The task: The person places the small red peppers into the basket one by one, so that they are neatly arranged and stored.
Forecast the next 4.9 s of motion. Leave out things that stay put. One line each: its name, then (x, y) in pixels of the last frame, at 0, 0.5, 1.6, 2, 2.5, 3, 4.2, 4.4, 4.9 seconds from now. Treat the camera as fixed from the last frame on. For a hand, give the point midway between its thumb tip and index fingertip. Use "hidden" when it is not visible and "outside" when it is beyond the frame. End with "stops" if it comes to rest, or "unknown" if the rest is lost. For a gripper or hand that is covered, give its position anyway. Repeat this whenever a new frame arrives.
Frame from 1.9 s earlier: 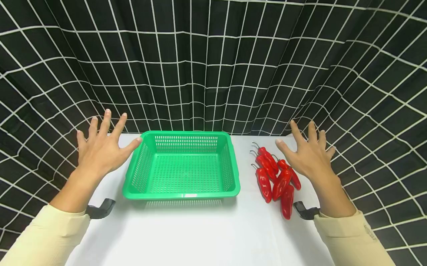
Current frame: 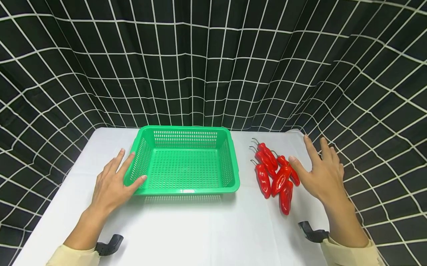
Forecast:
left hand: (143, 164) (145, 171) (144, 175) stops
right hand: (305, 148) (309, 152) (315, 161) (317, 163) (313, 172) (301, 183) (291, 186) (290, 185) (295, 186)

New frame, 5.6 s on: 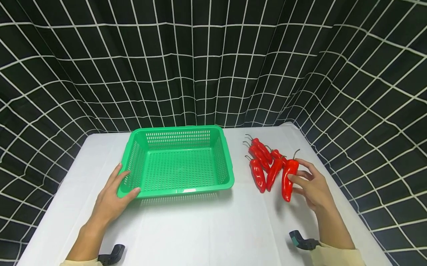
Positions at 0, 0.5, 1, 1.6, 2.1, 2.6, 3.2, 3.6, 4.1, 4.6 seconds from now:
small red pepper: (289, 179) (287, 176) (277, 173) (251, 166) (225, 160) (203, 157) (183, 159) (171, 163) (155, 171) (150, 172)
right hand: (296, 166) (294, 160) (288, 156) (260, 149) (234, 145) (211, 144) (188, 147) (175, 152) (157, 162) (154, 163)

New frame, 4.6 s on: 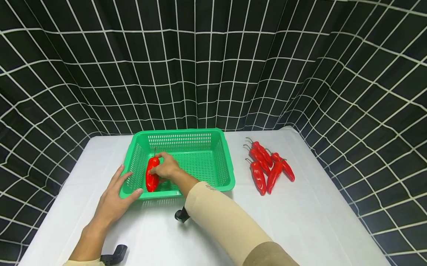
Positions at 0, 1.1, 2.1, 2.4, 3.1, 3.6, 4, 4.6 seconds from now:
right hand: (156, 165) (154, 169) (169, 158) (176, 155) (206, 144) (233, 140) (255, 140) (279, 140)

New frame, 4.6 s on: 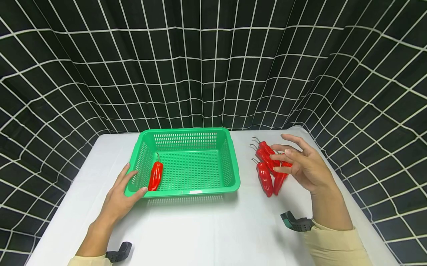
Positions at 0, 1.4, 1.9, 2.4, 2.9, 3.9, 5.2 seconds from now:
small red pepper: (281, 180) (281, 180) (281, 180) (281, 180) (280, 179) (279, 180) (271, 166)
right hand: (287, 142) (313, 156) (305, 163) (296, 170) (292, 169) (290, 169) (293, 153)

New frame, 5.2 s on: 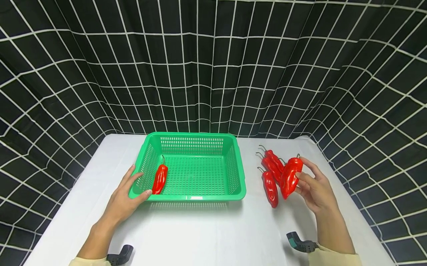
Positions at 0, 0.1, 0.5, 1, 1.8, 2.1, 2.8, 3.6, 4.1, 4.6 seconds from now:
small red pepper: (291, 177) (289, 176) (280, 173) (264, 169) (240, 164) (233, 164) (216, 164) (201, 168) (193, 171) (186, 174)
right hand: (302, 163) (300, 163) (291, 158) (275, 154) (251, 149) (243, 150) (225, 150) (208, 155) (200, 158) (191, 162)

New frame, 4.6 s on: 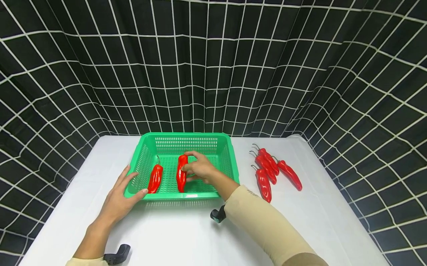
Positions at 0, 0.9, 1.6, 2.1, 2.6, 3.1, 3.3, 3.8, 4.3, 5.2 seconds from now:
small red pepper: (181, 173) (174, 175) (170, 177) (166, 178) stops
right hand: (186, 161) (178, 166) (174, 168) (174, 169) (178, 161) (192, 148) (199, 146) (221, 140) (247, 142) (274, 146)

